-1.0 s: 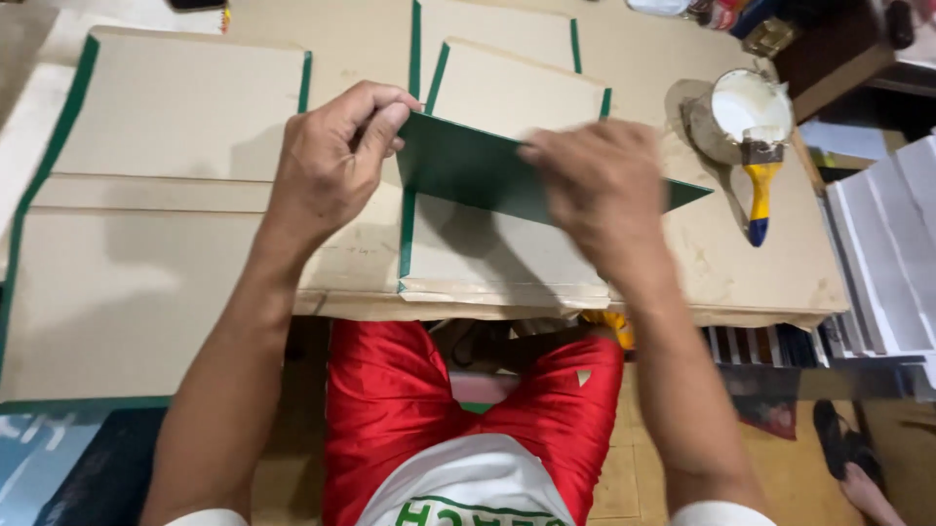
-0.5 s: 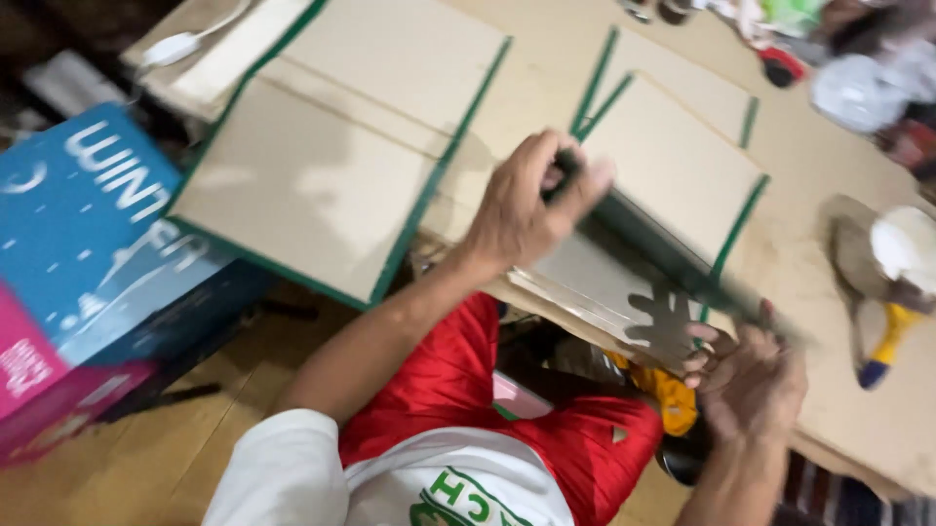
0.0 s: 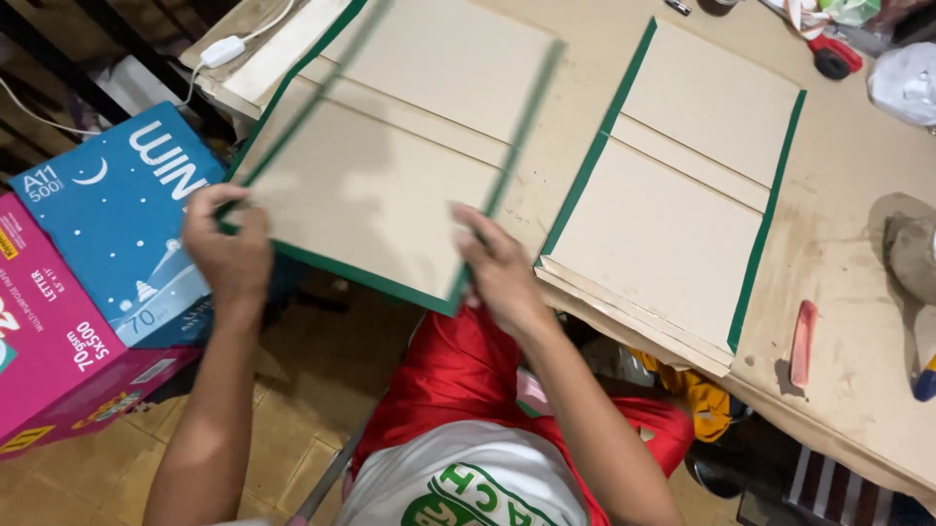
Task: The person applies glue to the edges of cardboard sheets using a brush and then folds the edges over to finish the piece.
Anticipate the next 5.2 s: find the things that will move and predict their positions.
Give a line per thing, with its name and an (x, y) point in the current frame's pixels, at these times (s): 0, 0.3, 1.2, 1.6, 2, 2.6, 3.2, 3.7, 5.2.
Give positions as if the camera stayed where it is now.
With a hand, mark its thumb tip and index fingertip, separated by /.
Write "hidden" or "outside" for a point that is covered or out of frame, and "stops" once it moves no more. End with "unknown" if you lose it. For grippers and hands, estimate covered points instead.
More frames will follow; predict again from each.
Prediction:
green-edged cardboard book cover: (409, 121) (370, 98) (417, 111) stops
green-edged cardboard book cover: (687, 165) (687, 165) (699, 164) (684, 161) (674, 169) (714, 162) (714, 162) (718, 160) (866, 181)
left hand: (253, 217)/(248, 196) (214, 193)/(202, 173) (582, 213)/(574, 178) (569, 205)/(560, 167) (565, 204)/(559, 174) (584, 237)/(598, 234) (567, 230)/(548, 244) (576, 251)/(564, 261) (630, 137)/(636, 121)
right hand: (461, 236)/(455, 207) (449, 268)/(456, 232) (779, 332)/(777, 324) (715, 344)/(710, 325) (713, 346)/(709, 338) (765, 287)/(792, 277) (766, 288)/(792, 278) (770, 283)/(791, 278) (788, 282)/(818, 267)

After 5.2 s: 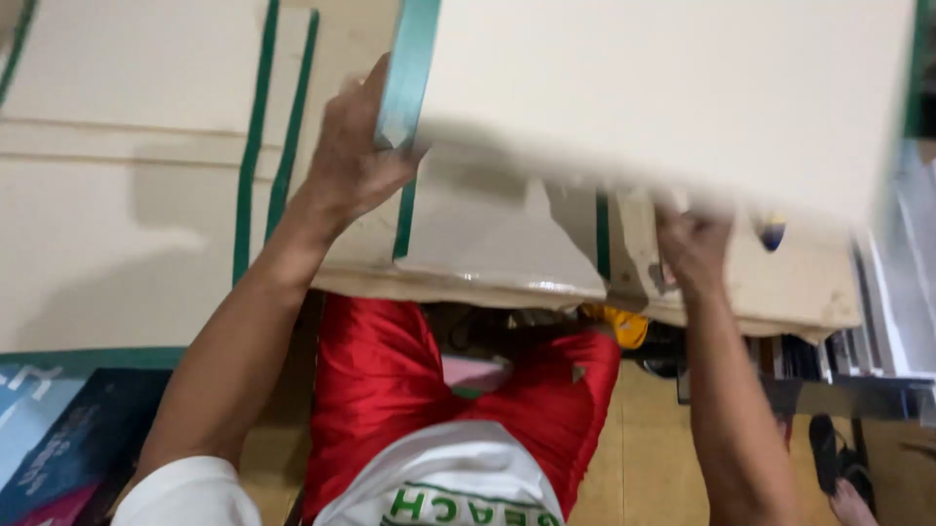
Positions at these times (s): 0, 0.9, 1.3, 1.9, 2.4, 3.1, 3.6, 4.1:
green-edged cardboard book cover: (651, 80) (512, 89) (516, 86) (511, 88) (511, 85) (510, 83) (503, 81) (499, 87)
flat red folding tool: hidden (656, 231) (653, 234) (574, 251) (563, 247) (524, 239) hidden hidden
left hand: (406, 113)/(410, 93) (527, 262)/(542, 231) (556, 248)/(561, 212) (553, 240)/(563, 215) (546, 248)/(550, 205) (504, 241)/(517, 197) (479, 240)/(489, 194) (464, 234)/(473, 192)
right hand: (620, 200)/(639, 177) (647, 252)/(665, 228) (652, 263)/(653, 231) (585, 277)/(575, 249) (579, 274)/(574, 250) (548, 270)/(537, 236) (559, 245)/(549, 213) (545, 241)/(534, 217)

